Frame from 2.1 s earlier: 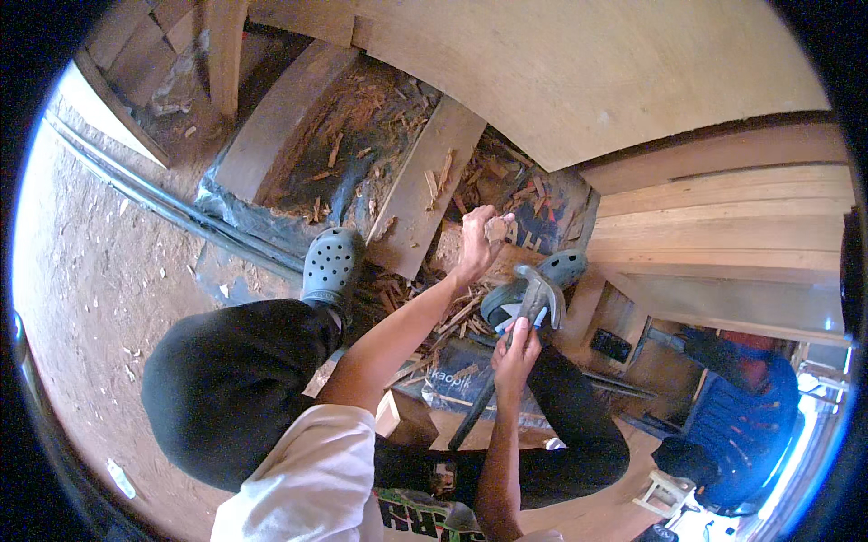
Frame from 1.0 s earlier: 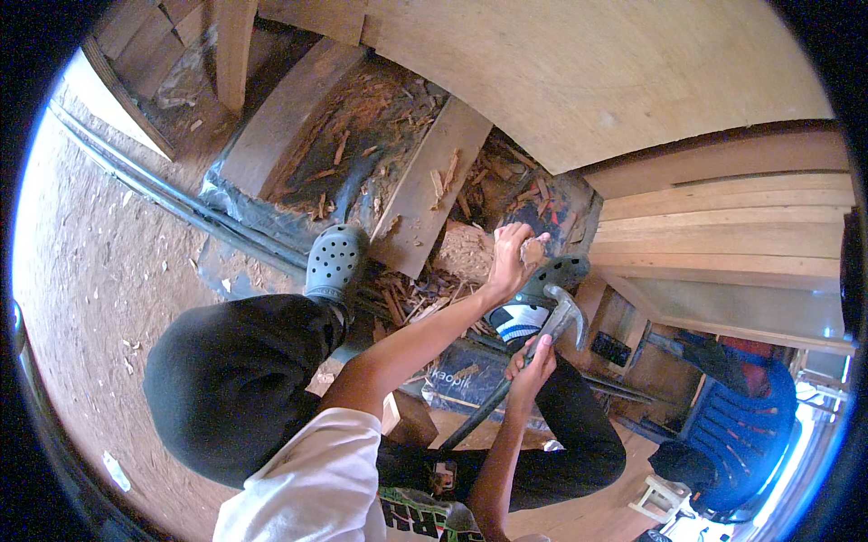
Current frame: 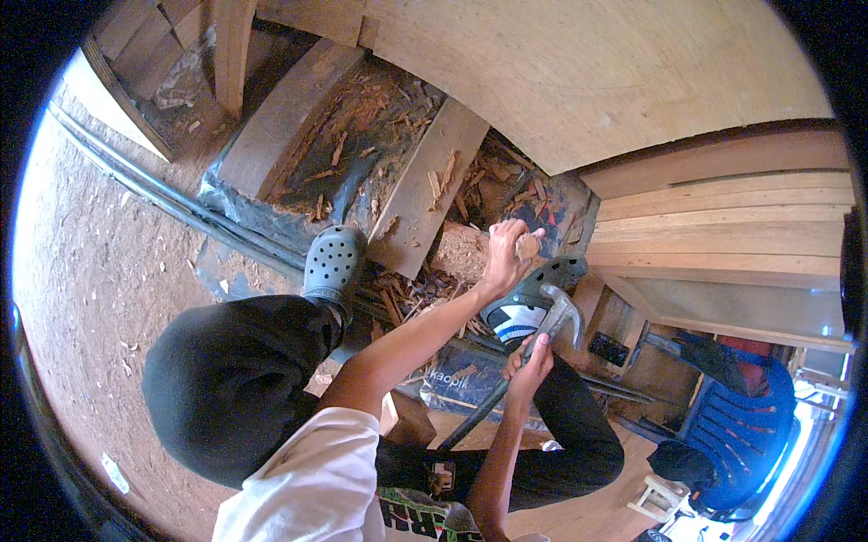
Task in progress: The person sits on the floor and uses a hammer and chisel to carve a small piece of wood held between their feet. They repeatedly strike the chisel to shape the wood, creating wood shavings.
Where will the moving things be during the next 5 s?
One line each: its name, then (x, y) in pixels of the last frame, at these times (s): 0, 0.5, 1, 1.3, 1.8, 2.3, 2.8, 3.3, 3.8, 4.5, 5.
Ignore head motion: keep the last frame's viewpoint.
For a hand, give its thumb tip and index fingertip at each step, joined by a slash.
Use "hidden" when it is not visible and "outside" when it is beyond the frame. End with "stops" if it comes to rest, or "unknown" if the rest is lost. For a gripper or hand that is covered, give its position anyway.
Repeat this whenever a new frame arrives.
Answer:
claw hammer with dark handle: (529, 352) (569, 352) (526, 337) (534, 363) (523, 370) (517, 366) (515, 365) stops
wooden-handled chisel: (523, 248) (521, 248) (504, 250) (525, 274) (482, 169) (468, 181) (465, 173) (470, 184) (476, 184) (469, 186) (476, 197)
left hand: (540, 237)/(526, 240) (535, 245)/(524, 239) (519, 254)/(512, 242) (541, 276)/(541, 263) (513, 175)/(496, 182) (498, 193)/(481, 196) (492, 180)/(474, 189) (499, 193)/(484, 200) (504, 193)/(486, 200) (497, 194)/(482, 194) (501, 205)/(485, 210)
right hand: (548, 336)/(528, 345) (581, 335)/(559, 334) (549, 319)/(530, 326) (567, 350)/(539, 348) (558, 350)/(532, 351) (550, 343)/(525, 348) (547, 340)/(523, 345) (536, 334)/(513, 341) stops

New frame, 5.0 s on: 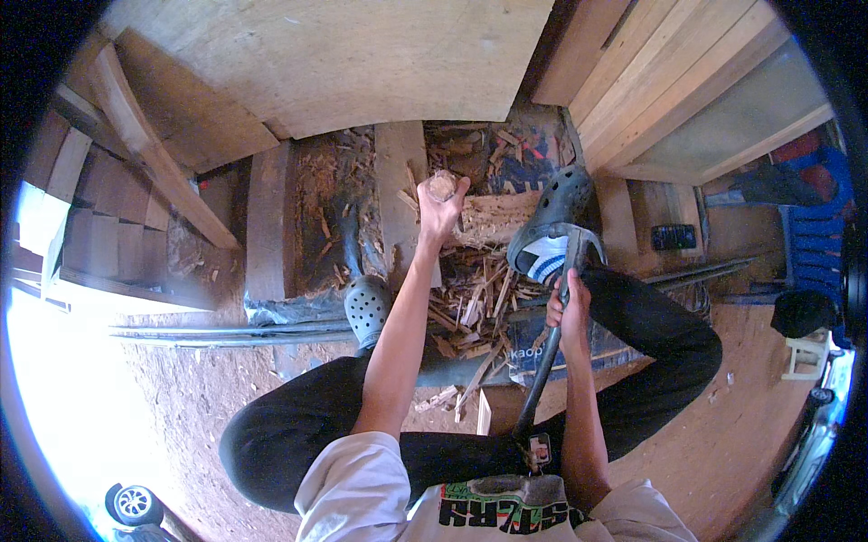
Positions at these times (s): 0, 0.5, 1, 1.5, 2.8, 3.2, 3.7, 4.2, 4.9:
claw hammer with dark handle: (560, 312) (561, 312) (560, 311) (562, 311) (584, 219) (553, 217) (595, 192) (619, 176) (583, 277)
wooden-handled chisel: (441, 188) (452, 192) (462, 191) (464, 192) (490, 184) stops
left hand: (466, 180)/(456, 193) (477, 183)/(465, 199) (487, 186)/(473, 198) (487, 185)/(474, 196) (512, 185)/(503, 193) (511, 183)/(496, 185) (513, 185)/(490, 180) (511, 191)/(486, 177) (514, 172)/(480, 164)
right hand: (574, 269)/(559, 286) (574, 269)/(560, 287) (573, 269)/(559, 286) (574, 269)/(560, 288) (565, 174)/(569, 204) (534, 181)/(541, 200) (569, 162)/(567, 194) (614, 152)/(602, 186) (588, 240)/(576, 265)

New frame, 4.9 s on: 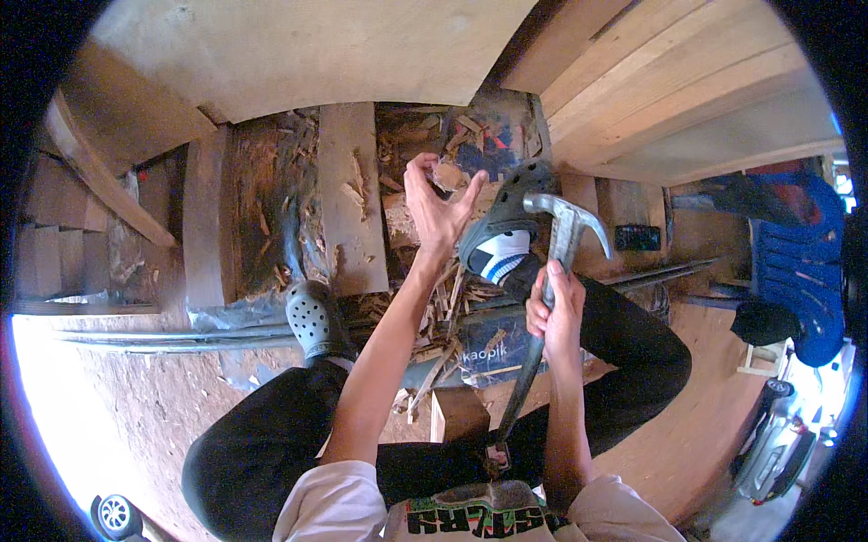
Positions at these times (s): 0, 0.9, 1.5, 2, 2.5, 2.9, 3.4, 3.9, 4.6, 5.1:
claw hammer with dark handle: (548, 298) (547, 307) (585, 331) (576, 334) (568, 334) (564, 337) (555, 337) (549, 335) stops
wooden-handled chisel: (446, 179) (392, 173) (366, 218) (405, 234) (388, 206) (384, 219) (384, 234) (386, 244) (389, 229) (396, 231)
left hand: (475, 169)/(437, 158) (411, 155)/(401, 166) (376, 190)/(377, 208) (416, 206)/(413, 227) (413, 186)/(403, 199) (412, 208)/(399, 210) (406, 221)/(399, 221) (412, 232)/(390, 235) (421, 218)/(404, 221) (430, 219)/(410, 222)
right hand: (556, 258)/(540, 283) (545, 276)/(537, 297) (597, 299)/(578, 314) (591, 300)/(573, 314) (582, 297)/(565, 311) (582, 298)/(563, 312) (573, 296)/(556, 311) (566, 293)/(550, 308) (566, 290)/(550, 306) (560, 288)/(546, 305)

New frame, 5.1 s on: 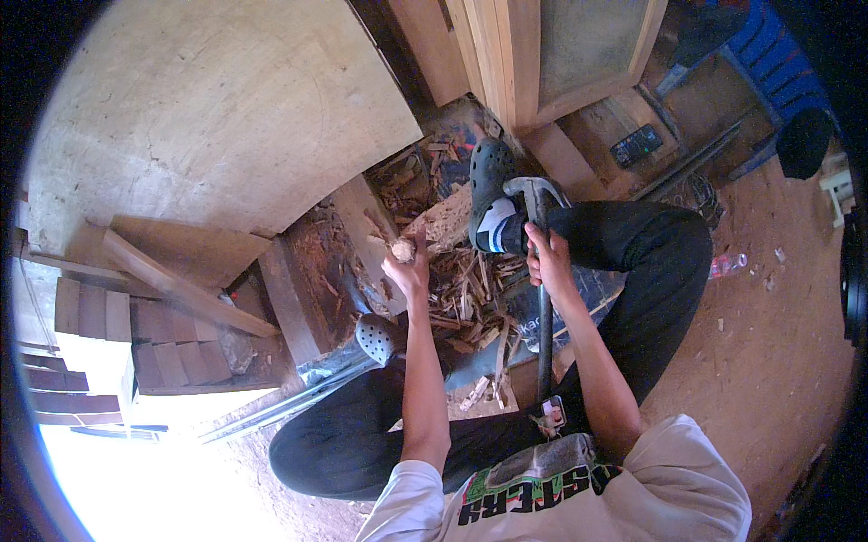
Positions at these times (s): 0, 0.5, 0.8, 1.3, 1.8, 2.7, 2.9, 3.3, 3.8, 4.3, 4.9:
claw hammer with dark handle: (542, 266) (545, 266) (544, 266) (500, 239) (456, 198) (420, 149) (431, 55) (474, 221) (453, 84) (485, 207) (477, 231)
wooden-handled chisel: (404, 249) (404, 250) (412, 237) (418, 203) (411, 209) (431, 203) (432, 202) (428, 201) (429, 200) (419, 204) (420, 202)
left hand: (421, 229)/(413, 239) (421, 230)/(413, 237) (424, 223)/(415, 233) (437, 196)/(423, 205) (428, 199)/(427, 211) (443, 199)/(439, 201) (447, 202)/(438, 198) (440, 197)/(435, 198) (446, 197)/(436, 196) (441, 211)/(403, 194) (441, 208)/(417, 202)
right hand: (528, 225)/(533, 245) (530, 223)/(536, 244) (528, 222)/(533, 243) (462, 216)/(479, 232) (412, 187)/(440, 195) (382, 129)/(416, 150) outside/(363, 8) (430, 204)/(454, 210) (404, 3)/(415, 52) (445, 178)/(471, 195) (423, 214)/(448, 217)

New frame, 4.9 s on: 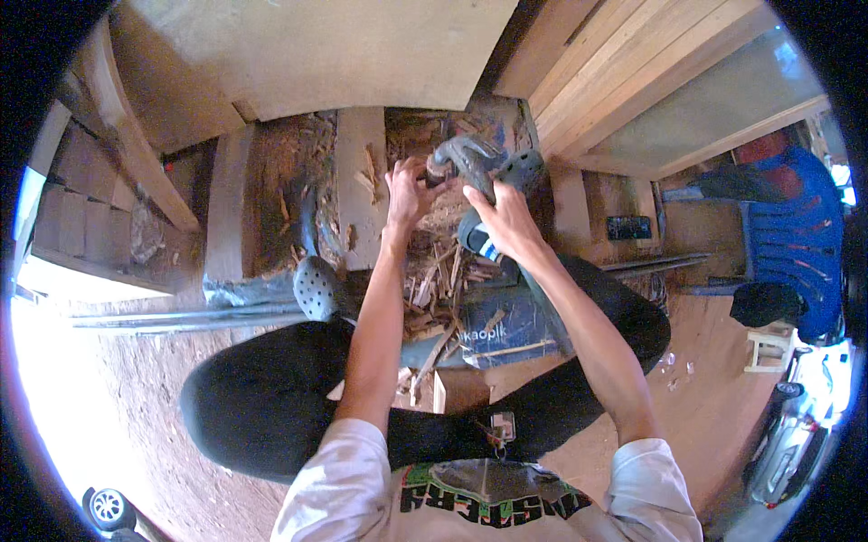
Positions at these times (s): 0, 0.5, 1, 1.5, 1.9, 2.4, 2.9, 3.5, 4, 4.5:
claw hammer with dark handle: (505, 233) (634, 136) (518, 244) (464, 271) (463, 265) (460, 261) (463, 270) stops
wooden-handled chisel: (437, 169) (440, 169) (438, 167) (434, 164) (424, 151) (421, 149) (410, 229) (391, 257) (391, 168) (387, 186)
left hand: (456, 187)/(432, 167) (456, 189)/(428, 170) (463, 174)/(442, 164) (448, 150)/(433, 154) (440, 131)/(424, 134) (435, 127)/(426, 133) (426, 213)/(421, 220) (404, 232)/(408, 249) (420, 155)/(412, 167) (409, 170)/(402, 182)
right hand: (463, 188)/(479, 203) (652, 86)/(619, 118) (504, 201)/(508, 227) (448, 222)/(455, 238) (446, 221)/(456, 238) stops

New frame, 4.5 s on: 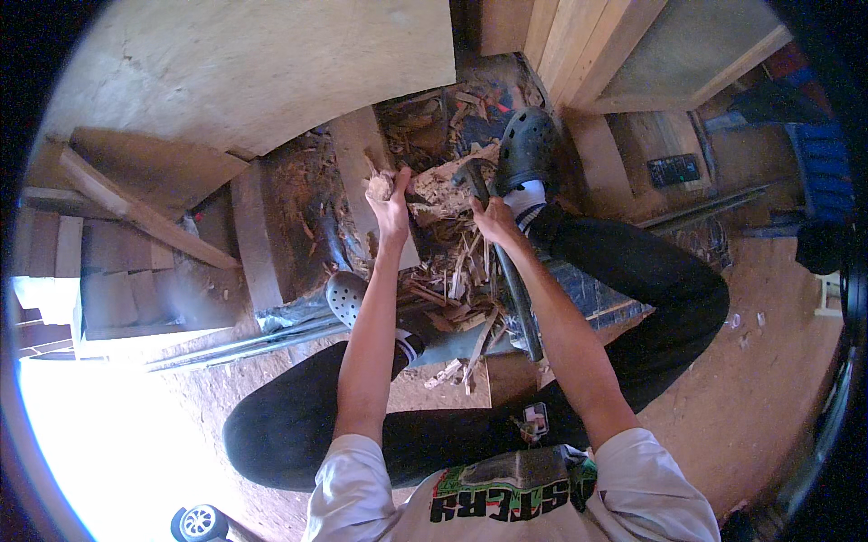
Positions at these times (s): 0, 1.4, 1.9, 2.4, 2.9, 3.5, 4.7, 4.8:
claw hammer with dark handle: (500, 248) (536, 238) (557, 233) (529, 249) (516, 250) (472, 258) (482, 259) (470, 254)
wooden-handled chisel: (387, 190) (456, 191) (444, 188) (426, 187) (418, 186) (403, 163) (350, 198) (338, 205)
left hand: (404, 168)/(403, 181) (465, 192)/(442, 175) (449, 187)/(432, 178) (446, 172)/(436, 184) (447, 177)/(434, 178) (417, 143)/(388, 134) (326, 174)/(304, 180) (312, 184)/(292, 194)
right hand: (468, 199)/(486, 210) (498, 209)/(510, 224) (501, 220)/(508, 194) (495, 234)/(498, 225) (487, 208)/(496, 208) (445, 208)/(461, 208) (445, 238)/(461, 235) (433, 242)/(450, 237)

